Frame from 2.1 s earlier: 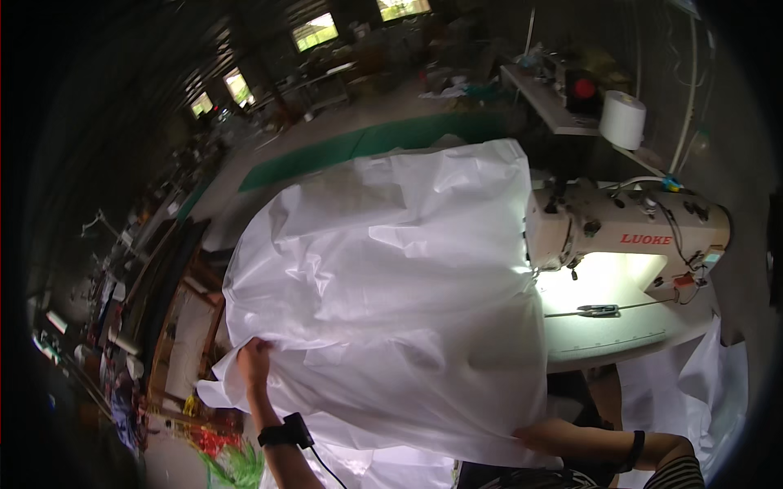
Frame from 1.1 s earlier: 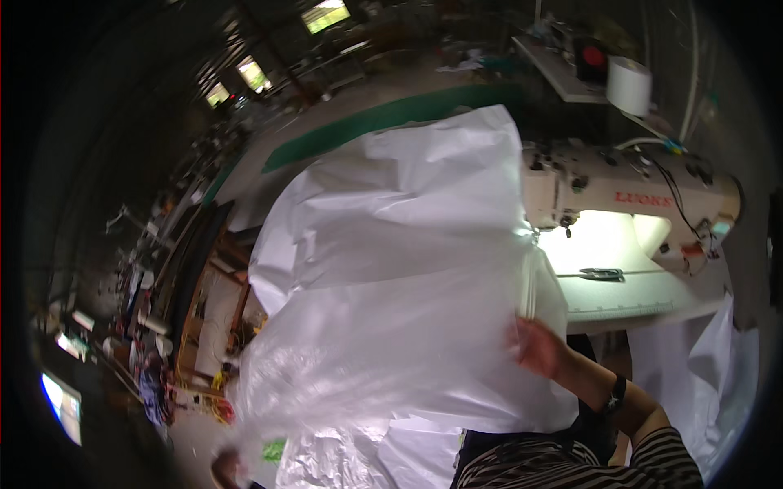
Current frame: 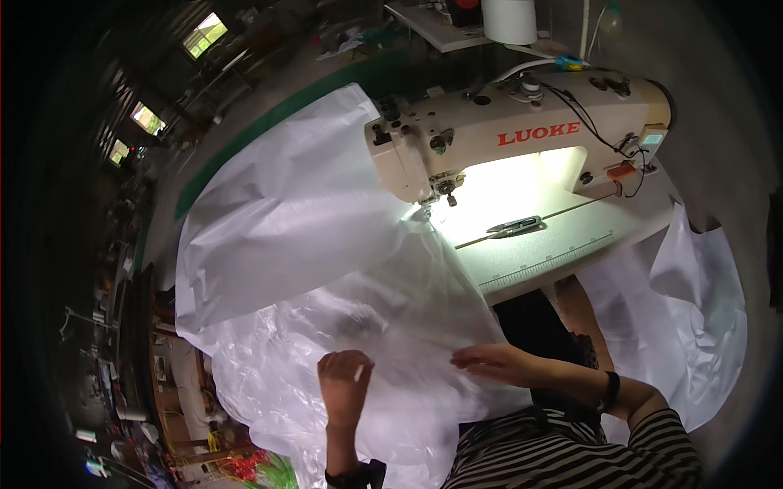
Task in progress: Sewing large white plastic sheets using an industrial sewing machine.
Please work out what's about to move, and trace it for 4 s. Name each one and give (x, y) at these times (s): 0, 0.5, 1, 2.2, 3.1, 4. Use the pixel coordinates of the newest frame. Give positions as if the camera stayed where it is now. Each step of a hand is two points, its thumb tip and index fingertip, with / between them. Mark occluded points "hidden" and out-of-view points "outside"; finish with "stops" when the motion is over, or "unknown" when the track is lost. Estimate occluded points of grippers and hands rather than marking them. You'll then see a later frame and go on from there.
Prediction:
large white plastic sheet with translucent liner: (330, 293) (334, 298) (341, 288) (339, 284) (314, 257) (330, 280)
left hand: (367, 366)/(363, 359) (311, 345)/(310, 349) (466, 380)/(454, 363) (402, 352)/(379, 334) (345, 258)/(330, 237) (509, 370)/(502, 369)
right hand: (468, 370)/(455, 358) (459, 402)/(461, 410) (502, 367)/(499, 341) (486, 364)/(479, 328) (465, 309)/(465, 274) (488, 342)/(492, 309)

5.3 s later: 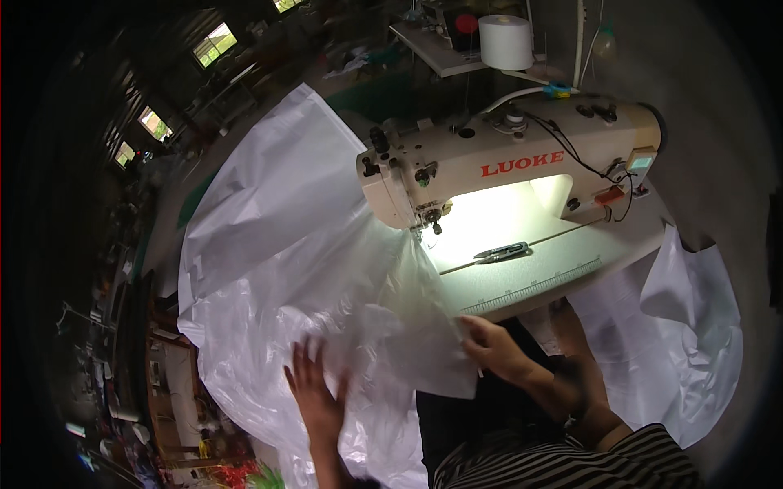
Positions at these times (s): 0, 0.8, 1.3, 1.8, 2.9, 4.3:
large white plastic sheet with translucent liner: (312, 281) (308, 295) (313, 300) (314, 286) (302, 285) (290, 274)
left hand: (345, 378)/(319, 346) (215, 393)/(209, 380) (462, 383)/(458, 382) (337, 410)/(338, 393) (259, 357)/(263, 343) (420, 288)/(414, 285)
right hand: (461, 341)/(456, 316) (479, 373)/(470, 361) (481, 364)/(477, 347) (461, 373)/(460, 344) (448, 315)/(437, 290) (443, 287)/(430, 278)

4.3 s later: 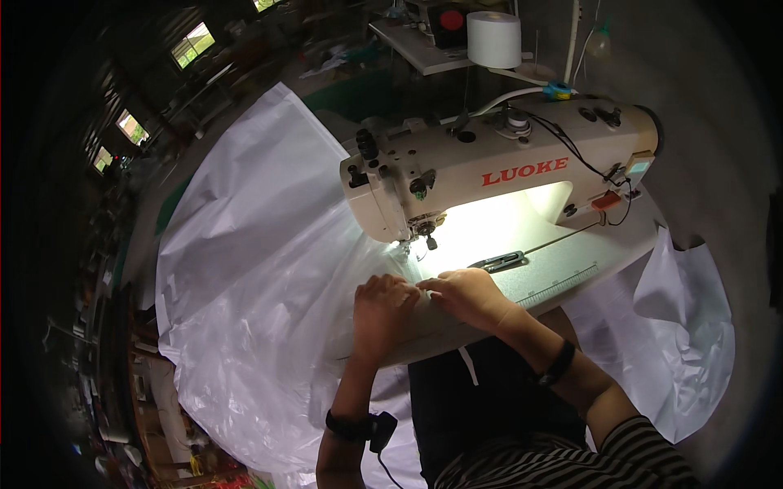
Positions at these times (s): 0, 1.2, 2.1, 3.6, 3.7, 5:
left hand: (415, 299)/(408, 296) (414, 291)/(409, 286) (402, 281)/(399, 278) (392, 255)/(396, 249) (393, 259)/(397, 252) (338, 327)/(337, 303)
right hand: (438, 297)/(424, 288) (427, 293)/(429, 287) (433, 291)/(425, 282) (420, 264)/(424, 266) (421, 264)/(424, 265) (385, 415)/(374, 402)

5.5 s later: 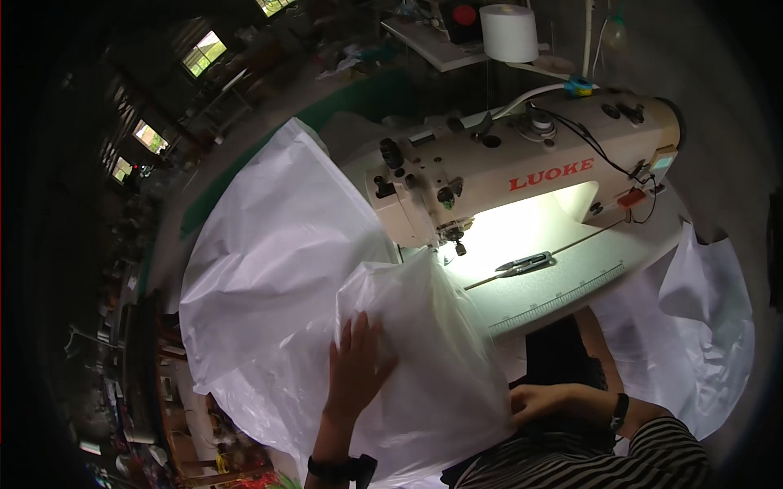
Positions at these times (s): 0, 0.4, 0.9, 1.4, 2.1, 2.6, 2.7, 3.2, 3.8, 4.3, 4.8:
large white plastic sheet with translucent liner: (324, 312) (328, 320) (340, 327) (337, 325) (338, 324) (339, 322) (338, 322) (332, 322) (328, 315) stops
left hand: (394, 361)/(378, 323) (338, 366)/(325, 339) (409, 395)/(398, 370) (494, 418)/(494, 413) (456, 336)/(461, 313) (453, 373)/(472, 353) (445, 384)/(463, 364) (395, 343)/(393, 321) (415, 263)/(419, 243) (411, 247)/(408, 236) (420, 229)/(411, 223)
right hand: (501, 426)/(487, 419) (505, 427)/(507, 433) (509, 435)/(504, 429) (500, 397)/(502, 365) (508, 403)/(509, 370) (509, 410)/(498, 381) (500, 411)/(485, 383) (494, 396)/(484, 366) (515, 391)/(503, 361) (504, 395)/(492, 364) (508, 390)/(498, 362)

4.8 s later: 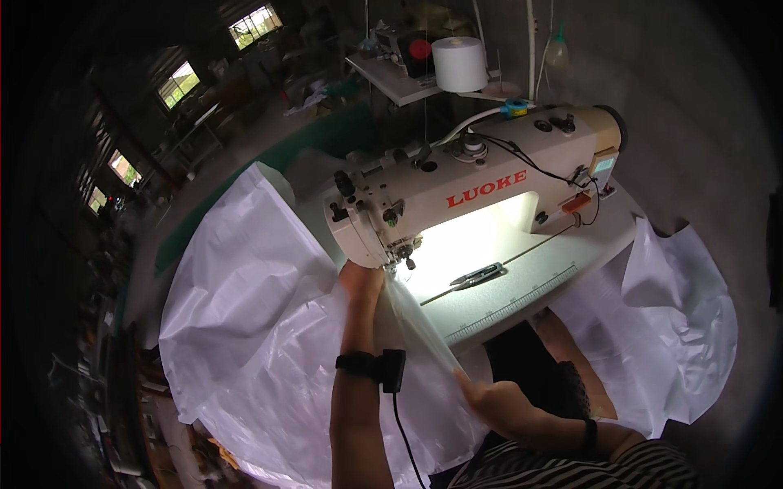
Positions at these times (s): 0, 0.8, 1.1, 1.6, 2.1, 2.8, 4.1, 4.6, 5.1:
large white plastic sheet with translucent liner: (296, 336) (292, 327) (293, 322) (318, 342) (314, 347) (300, 324) (314, 347) (312, 348) (320, 358)
left hand: (381, 258)/(373, 253) (334, 293)/(324, 274) (350, 347)/(332, 322) (318, 353)/(304, 332) (356, 380)/(338, 354) (312, 302)/(299, 290) (448, 444)/(443, 445) (473, 456)/(467, 455) (510, 461)/(500, 456)
right hand: (478, 398)/(464, 371) (412, 325)/(407, 310) (434, 385)/(426, 361) (509, 436)/(504, 431) (489, 405)/(482, 377) (434, 351)/(422, 324) (472, 440)/(467, 405) (474, 454)/(466, 431) (505, 434)/(494, 409)

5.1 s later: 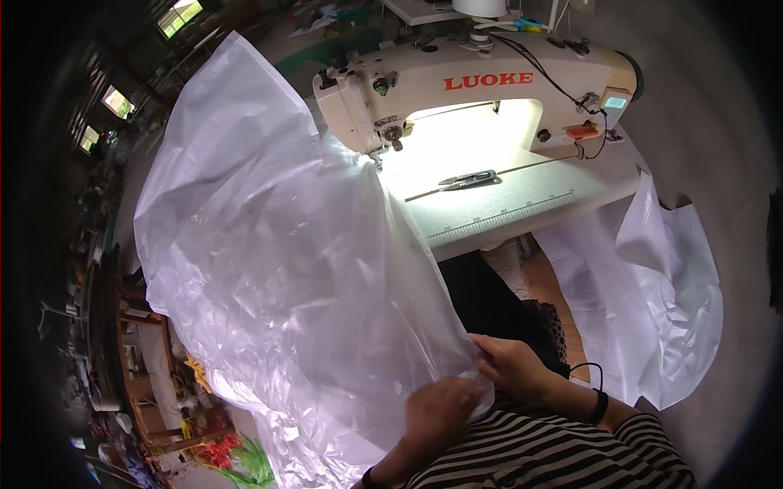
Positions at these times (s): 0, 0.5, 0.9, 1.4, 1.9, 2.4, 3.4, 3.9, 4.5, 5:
large white plastic sheet with translucent liner: (288, 251) (290, 241) (277, 233) (273, 224) (264, 234) (277, 241) (279, 240) (279, 239) (276, 239) (267, 239)
left hand: (480, 395)/(470, 387) (478, 374)/(473, 374) (237, 261)/(200, 240) (217, 266)/(201, 267) (183, 293)/(160, 283) (278, 251)/(262, 230) (343, 367)/(341, 366) (483, 351)/(479, 353) (279, 367)/(286, 349) (216, 352)/(216, 344)
right hand: (478, 362)/(469, 332) (463, 345)/(460, 304) (449, 343)/(429, 307) (409, 249)/(401, 218) (435, 272)/(426, 238) (449, 328)/(435, 316) (480, 330)/(485, 314) (468, 321)/(466, 289) (463, 314)/(458, 281) (424, 277)/(414, 248)

